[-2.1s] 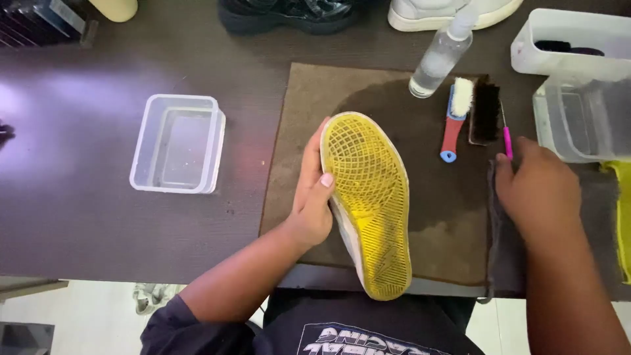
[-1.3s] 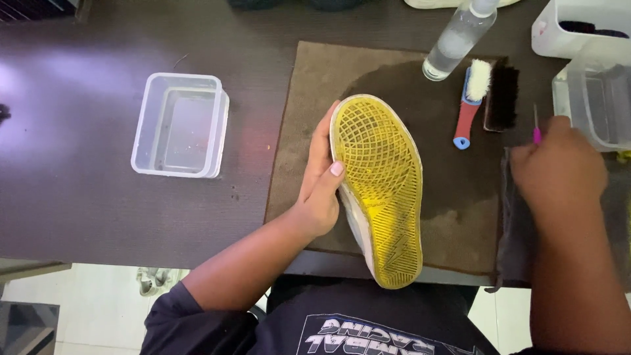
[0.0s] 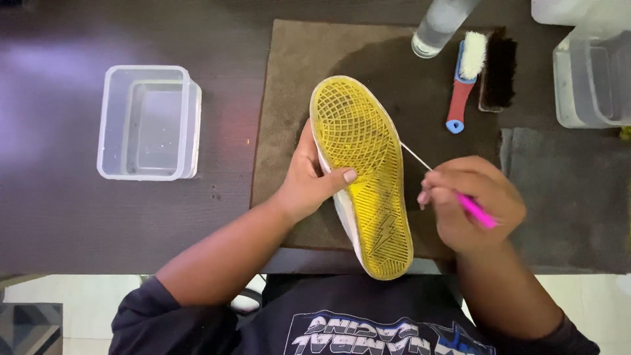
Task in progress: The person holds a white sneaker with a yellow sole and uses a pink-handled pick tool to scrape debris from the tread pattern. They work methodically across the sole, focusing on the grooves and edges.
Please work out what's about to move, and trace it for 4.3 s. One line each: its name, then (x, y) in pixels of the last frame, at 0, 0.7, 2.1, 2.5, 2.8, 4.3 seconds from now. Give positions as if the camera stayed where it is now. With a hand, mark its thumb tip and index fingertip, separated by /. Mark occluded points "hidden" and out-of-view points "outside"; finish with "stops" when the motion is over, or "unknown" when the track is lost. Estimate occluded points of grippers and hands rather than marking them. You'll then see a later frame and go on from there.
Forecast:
pink-handled pick tool: (450, 187) (436, 224) (454, 202) (449, 201) (449, 198) (449, 192)
left hand: (355, 171)/(339, 111) (358, 183)/(338, 106) stops
right hand: (433, 188)/(429, 179) (429, 217)/(416, 216) (472, 200)/(435, 201) (449, 202)/(428, 196) (453, 201)/(428, 195) (464, 184)/(426, 190)

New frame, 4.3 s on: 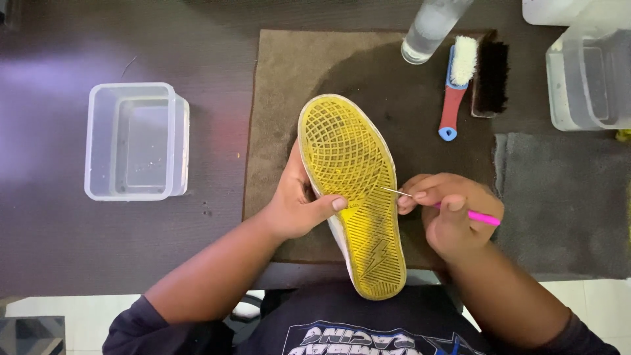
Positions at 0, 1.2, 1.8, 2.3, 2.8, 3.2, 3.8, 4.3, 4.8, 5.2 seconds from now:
pink-handled pick tool: (442, 206) (422, 239) (427, 230) (442, 240) (441, 237) (449, 234) (457, 231) (426, 221) (564, 203) (531, 233)
left hand: (348, 199)/(321, 115) (347, 197)/(332, 123) (346, 198)/(335, 124) (343, 195)/(332, 129) (343, 195)/(329, 127) (344, 194)/(331, 128) (343, 196)/(329, 129) (346, 193)/(331, 127) (346, 191)/(334, 127) (348, 191)/(337, 128)
right hand: (457, 198)/(419, 203) (417, 253)/(395, 234) (442, 241)/(404, 226) (453, 255)/(423, 235) (452, 253)/(419, 231) (471, 246)/(427, 231) (477, 252)/(442, 221) (386, 220)/(390, 218) (548, 144)/(544, 153) (603, 281)/(511, 214)

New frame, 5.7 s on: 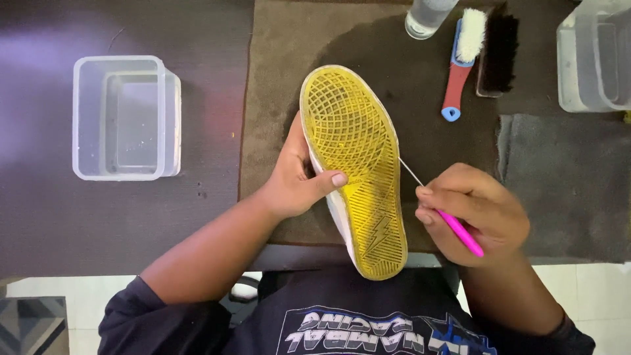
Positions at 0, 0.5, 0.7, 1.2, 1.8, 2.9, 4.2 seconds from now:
pink-handled pick tool: (441, 210) (454, 228) (451, 229) (447, 229) (468, 226) (447, 244) (449, 229)
right hand: (418, 203)/(422, 192) (437, 228)/(412, 214) (433, 228)/(410, 216) (427, 226)/(406, 215) (457, 228)/(431, 212) (425, 241)/(410, 222) (431, 229)/(407, 215)

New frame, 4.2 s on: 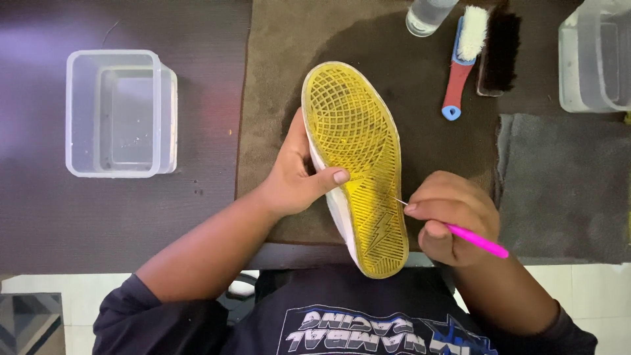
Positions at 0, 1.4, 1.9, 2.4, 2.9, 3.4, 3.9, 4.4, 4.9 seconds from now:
white sneaker with yellow sole: (358, 169) (358, 167) (358, 166) (357, 166) (357, 167) (358, 166) (358, 166) (353, 163) (379, 97)
pink-handled pick tool: (451, 228) (428, 243) (449, 236) (461, 227) (435, 224) (427, 222) (436, 223) (467, 212) (491, 202)
left hand: (349, 175)/(338, 99) (348, 170)/(335, 98) (349, 170)/(338, 100) (350, 171)/(339, 99) (349, 170)/(338, 99) (348, 170)/(335, 99) (349, 170)/(337, 100) (347, 178)/(332, 102) (369, 165)/(379, 77)
right hand: (433, 228)/(408, 213) (412, 255)/(383, 235) (439, 245)/(407, 228) (451, 235)/(418, 217) (423, 231)/(395, 210) (410, 227)/(387, 209) (424, 234)/(398, 210) (467, 220)/(447, 195) (493, 206)/(477, 183)

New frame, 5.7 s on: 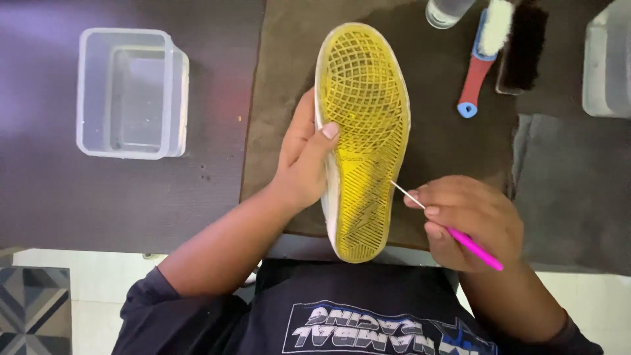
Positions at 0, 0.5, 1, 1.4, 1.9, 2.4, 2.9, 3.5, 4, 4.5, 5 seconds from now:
pink-handled pick tool: (447, 227) (441, 229) (450, 232) (476, 220) (452, 223) (446, 226) (470, 216) (451, 221) (475, 205) (462, 221) (436, 231)
left hand: (333, 127)/(344, 86) (339, 130)/(347, 90) (351, 144)/(353, 94) (346, 137)/(351, 92) (346, 136)/(351, 91) (347, 138)/(350, 91) (349, 137)/(353, 92) (349, 138)/(351, 92) (349, 137)/(353, 93) (347, 134)/(351, 91) (340, 129)/(346, 91)
right hand: (428, 222)/(427, 213) (417, 222)/(423, 214) (425, 221)/(422, 212) (470, 224)/(454, 209) (431, 215)/(421, 206) (424, 216)/(418, 208) (459, 219)/(438, 201) (435, 217)/(416, 205) (467, 215)/(452, 188) (450, 216)/(432, 209) (420, 231)/(409, 216)

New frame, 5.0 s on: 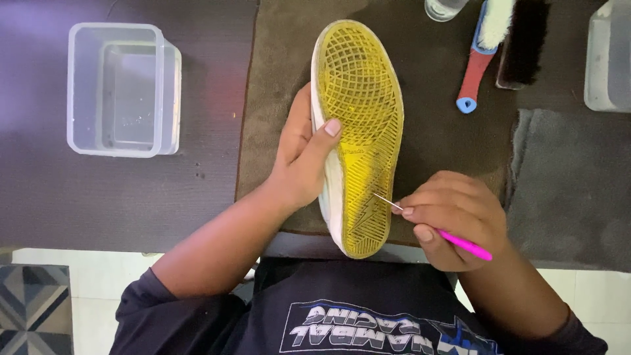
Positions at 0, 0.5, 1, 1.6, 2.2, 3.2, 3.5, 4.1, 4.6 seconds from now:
pink-handled pick tool: (434, 228) (432, 216) (457, 221) (447, 228) (442, 228) (449, 230) (446, 230) (460, 218) (451, 230)
right hand: (417, 228)/(406, 213) (425, 224)/(411, 210) (445, 216)/(423, 210) (427, 226)/(412, 213) (425, 222)/(408, 210) (434, 227)/(416, 213) (429, 226)/(413, 215) (456, 224)/(427, 204) (441, 227)/(417, 214)

